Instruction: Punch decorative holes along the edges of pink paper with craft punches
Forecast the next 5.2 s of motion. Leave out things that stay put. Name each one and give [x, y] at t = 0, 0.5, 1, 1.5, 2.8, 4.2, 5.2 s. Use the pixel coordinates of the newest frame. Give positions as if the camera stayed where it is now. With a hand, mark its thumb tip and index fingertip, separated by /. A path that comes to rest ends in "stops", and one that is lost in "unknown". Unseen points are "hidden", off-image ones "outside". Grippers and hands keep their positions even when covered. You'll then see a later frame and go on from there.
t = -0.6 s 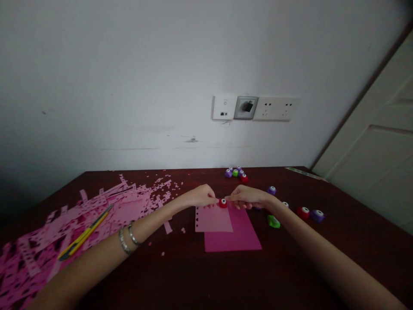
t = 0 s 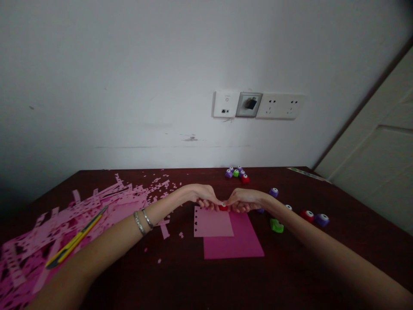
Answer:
red craft punch: [223, 207] [223, 207] [223, 207] [223, 207] [223, 203] [272, 204] [291, 222]
right hand: [225, 205]/[229, 212] [229, 205]/[229, 210] [226, 207]/[225, 208] [227, 206]/[234, 212] [227, 206]/[223, 204] [274, 208]/[272, 204] [289, 209]/[290, 210]

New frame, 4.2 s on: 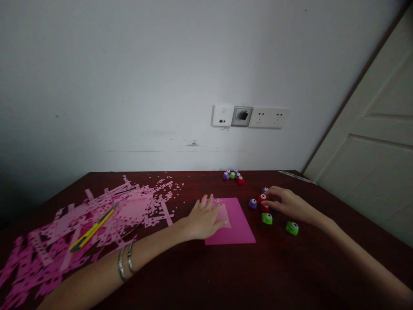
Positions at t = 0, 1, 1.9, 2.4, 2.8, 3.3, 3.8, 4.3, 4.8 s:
red craft punch: [263, 199] [279, 216] stops
purple craft punch: [226, 177] [226, 177] [225, 174] [226, 174] [227, 174] [225, 172] [224, 176] [222, 193] [224, 198]
left hand: [227, 222]/[221, 203] [206, 197]/[208, 198] [221, 174]/[224, 177] [222, 174]/[225, 177] [223, 176]/[226, 177] [221, 173]/[223, 173] [221, 180]/[225, 177] [219, 198]/[219, 194] [207, 207]/[206, 203]
right hand: [264, 202]/[263, 200] [277, 204]/[279, 205] [223, 175]/[228, 176] [224, 176]/[228, 176] [226, 177]/[229, 176] [226, 175]/[229, 179] [227, 181]/[224, 182] [225, 196]/[222, 198] [228, 199]/[227, 204]

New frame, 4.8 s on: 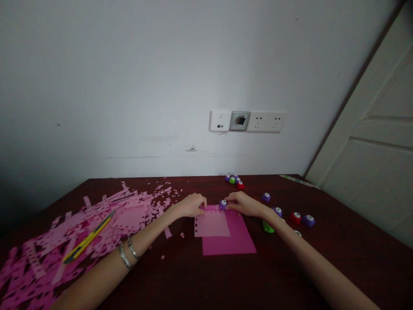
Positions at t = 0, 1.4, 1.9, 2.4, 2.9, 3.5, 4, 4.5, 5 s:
light pink paper sheet: [212, 224] [211, 211] [217, 198] [230, 239] [231, 237] [231, 236] [233, 234] [230, 232] [229, 229]
left hand: [206, 215]/[206, 210] [202, 201]/[202, 203] [207, 195]/[208, 197] [214, 217]/[212, 219] [213, 217]/[214, 220] [217, 216]/[215, 219] [216, 216]/[216, 218] [215, 213]/[214, 216] [216, 210]/[213, 213]
right hand: [227, 206]/[227, 211] [227, 201]/[223, 198] [231, 187]/[230, 192] [232, 218]/[234, 222] [234, 216]/[237, 219] [235, 215]/[236, 218] [235, 214]/[236, 216] [234, 212]/[237, 214] [232, 209]/[235, 212]

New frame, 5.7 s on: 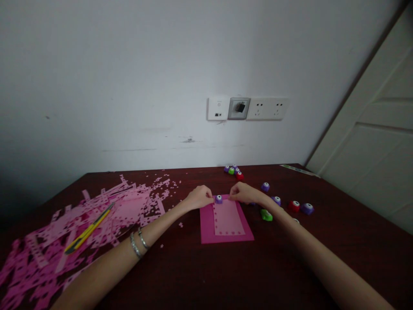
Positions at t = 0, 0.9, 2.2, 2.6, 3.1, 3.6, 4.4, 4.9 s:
purple craft punch: [219, 199] [219, 199] [219, 199] [219, 199] [219, 199] [218, 200] [237, 180] [280, 190]
left hand: [215, 199]/[211, 203] [214, 196]/[211, 200] [224, 197]/[215, 201] [224, 199]/[214, 202] [226, 204]/[221, 205] [230, 241]/[226, 218] [228, 246]/[223, 220] [229, 245]/[225, 216]
right hand: [230, 198]/[232, 201] [228, 192]/[232, 197] [214, 199]/[227, 205] [215, 198]/[227, 204] [220, 195]/[227, 200] [222, 203]/[219, 195] [239, 183]/[238, 180] [282, 193]/[281, 191]

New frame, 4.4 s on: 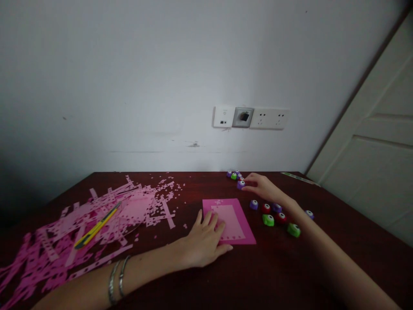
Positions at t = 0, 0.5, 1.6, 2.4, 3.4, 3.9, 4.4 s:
purple craft punch: [241, 184] [282, 197] stops
red craft punch: [242, 181] [242, 181] [242, 180] [239, 175] [219, 201] stops
left hand: [232, 247]/[226, 222] [233, 246]/[229, 219] [233, 179]/[234, 182] [236, 178]/[236, 178] [220, 206]/[217, 200] [220, 207]/[219, 200] [214, 210]/[210, 208]
right hand: [242, 188]/[241, 184] [283, 199]/[282, 198] [241, 182]/[247, 183] [239, 180]/[242, 181] [224, 204]/[220, 202] [224, 205]/[221, 203] [230, 208]/[230, 205]

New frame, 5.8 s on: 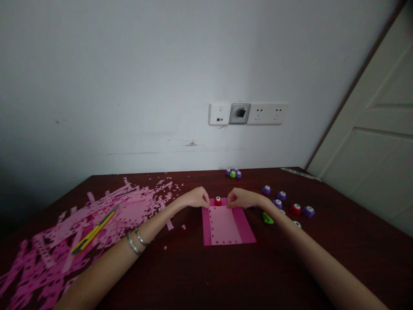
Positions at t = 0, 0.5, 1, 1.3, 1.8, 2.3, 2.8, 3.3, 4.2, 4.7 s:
left hand: [209, 207]/[209, 209] [208, 206]/[208, 208] [207, 205]/[207, 208] [207, 204]/[207, 206] [207, 202]/[208, 205] [207, 202]/[208, 204] [208, 202]/[208, 204] [207, 192]/[202, 197] [220, 200]/[214, 205] [218, 201]/[214, 206]
right hand: [230, 206]/[233, 209] [231, 204]/[234, 208] [231, 204]/[233, 207] [231, 202]/[233, 206] [230, 201]/[232, 205] [229, 199]/[231, 203] [229, 199]/[230, 203] [228, 192]/[236, 198] [216, 197]/[226, 207] [216, 199]/[226, 206]

